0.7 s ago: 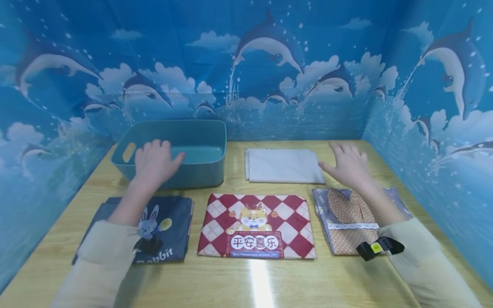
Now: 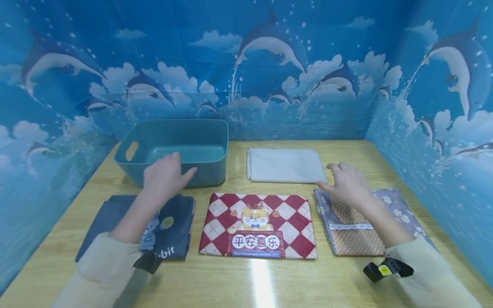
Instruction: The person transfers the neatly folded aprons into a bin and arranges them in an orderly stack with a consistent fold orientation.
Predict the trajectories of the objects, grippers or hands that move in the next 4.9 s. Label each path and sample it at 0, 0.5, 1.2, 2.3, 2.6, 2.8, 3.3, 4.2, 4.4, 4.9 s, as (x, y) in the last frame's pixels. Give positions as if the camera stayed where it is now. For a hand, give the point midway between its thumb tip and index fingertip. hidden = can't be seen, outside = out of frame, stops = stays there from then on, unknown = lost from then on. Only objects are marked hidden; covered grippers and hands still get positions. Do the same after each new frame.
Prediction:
left hand: (185, 170) (198, 183) (206, 196) (216, 212) (220, 218) (221, 218) (222, 209) (210, 195) (211, 194) (213, 198)
right hand: (324, 175) (320, 187) (310, 201) (301, 212) (302, 210) (302, 209) (302, 208) (305, 206) (306, 207) (306, 215)

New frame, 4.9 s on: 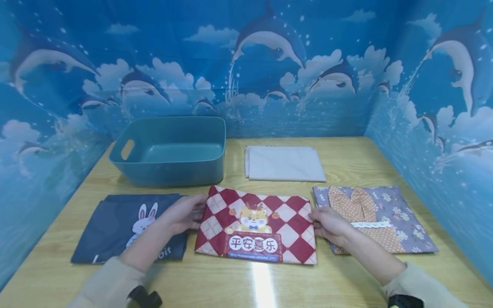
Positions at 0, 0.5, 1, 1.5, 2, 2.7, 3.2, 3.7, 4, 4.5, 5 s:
red and white checkered apron: (257, 225) (256, 223) (255, 221) (253, 216) (252, 211) (243, 199) (235, 188) (224, 175) (218, 167) (206, 157) (194, 150)
left hand: (210, 198) (206, 203) (205, 204) (201, 200) (197, 196) (186, 182) (177, 172) (166, 158) (160, 151) (148, 143) (138, 137)
right hand: (305, 214) (304, 213) (304, 211) (305, 206) (302, 202) (297, 188) (289, 178) (282, 163) (273, 157) (260, 145) (248, 137)

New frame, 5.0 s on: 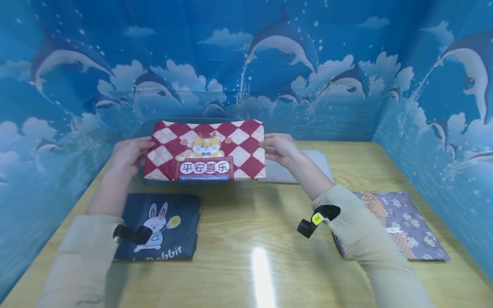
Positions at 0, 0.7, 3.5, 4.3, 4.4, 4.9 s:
red and white checkered apron: (206, 151) (196, 142) (192, 156) stops
left hand: (152, 136) (143, 128) unknown
right hand: (259, 139) (249, 130) (229, 128) (226, 133) (227, 134) (230, 144)

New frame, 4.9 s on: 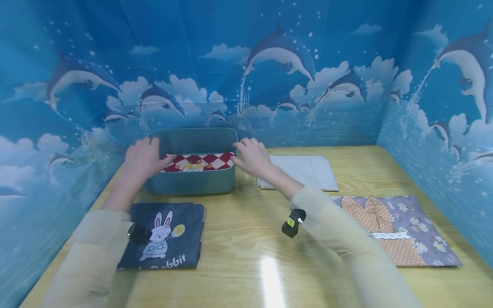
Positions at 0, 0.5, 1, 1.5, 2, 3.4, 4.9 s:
left hand: (164, 152) (167, 158) (164, 172) (155, 184) (144, 192) (116, 222) (115, 223)
right hand: (231, 152) (229, 166) (223, 180) (218, 191) (212, 199) (197, 225) (194, 228)

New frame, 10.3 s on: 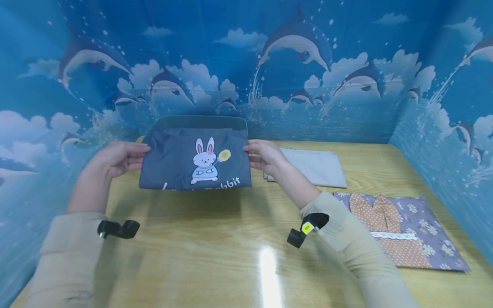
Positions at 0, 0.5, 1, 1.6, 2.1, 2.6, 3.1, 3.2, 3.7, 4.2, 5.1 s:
navy rabbit apron: (196, 158) (195, 148) (198, 142) (199, 136) (196, 133) (194, 136) (192, 135) (193, 134) (204, 150) stops
left hand: (149, 146) (151, 135) (153, 128) (156, 120) (155, 116) (154, 118) (152, 117) (153, 117) (154, 118) (172, 124) (198, 138)
right hand: (243, 144) (242, 136) (243, 131) (244, 125) (240, 123) (237, 127) (234, 128) (234, 128) (238, 129) (231, 129) (240, 133)

